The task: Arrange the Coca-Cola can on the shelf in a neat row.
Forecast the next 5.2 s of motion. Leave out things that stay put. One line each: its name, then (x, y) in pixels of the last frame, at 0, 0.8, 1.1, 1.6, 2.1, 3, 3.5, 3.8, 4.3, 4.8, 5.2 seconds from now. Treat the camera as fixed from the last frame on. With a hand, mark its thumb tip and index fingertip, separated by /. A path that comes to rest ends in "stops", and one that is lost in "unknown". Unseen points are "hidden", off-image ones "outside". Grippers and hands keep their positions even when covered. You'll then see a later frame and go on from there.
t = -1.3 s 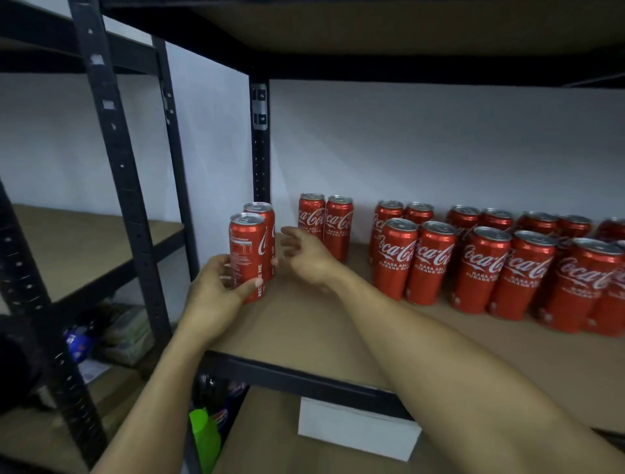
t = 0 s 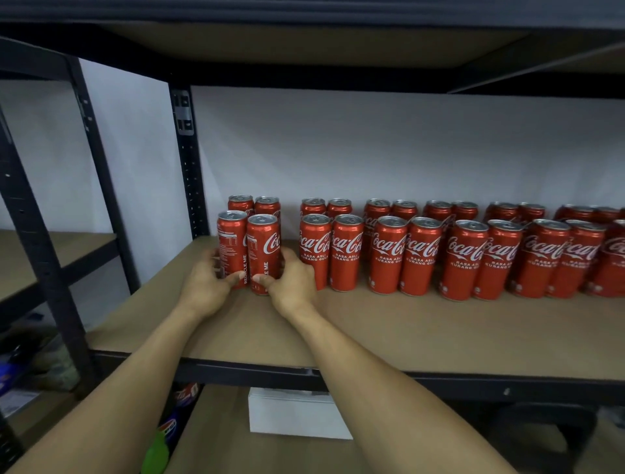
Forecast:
left hand: (247, 273)/(228, 251) (235, 270)/(221, 250) (241, 270)/(217, 245) (234, 275)/(215, 251) (238, 275)/(222, 253) (231, 271)/(223, 251) stops

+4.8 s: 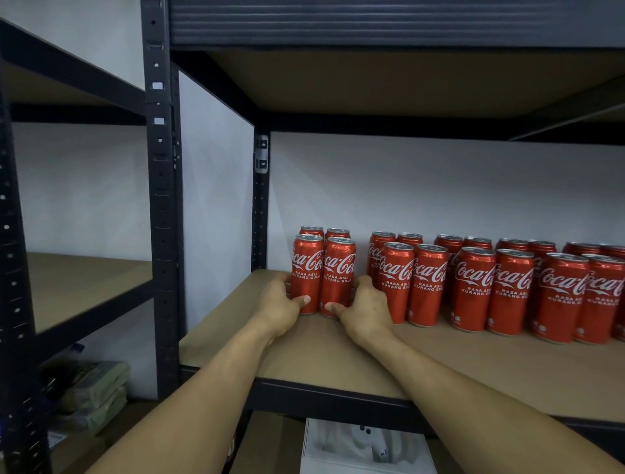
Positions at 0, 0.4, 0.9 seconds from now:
right hand: (326, 304)/(350, 283) (327, 304)/(349, 283) (329, 319)/(348, 295)

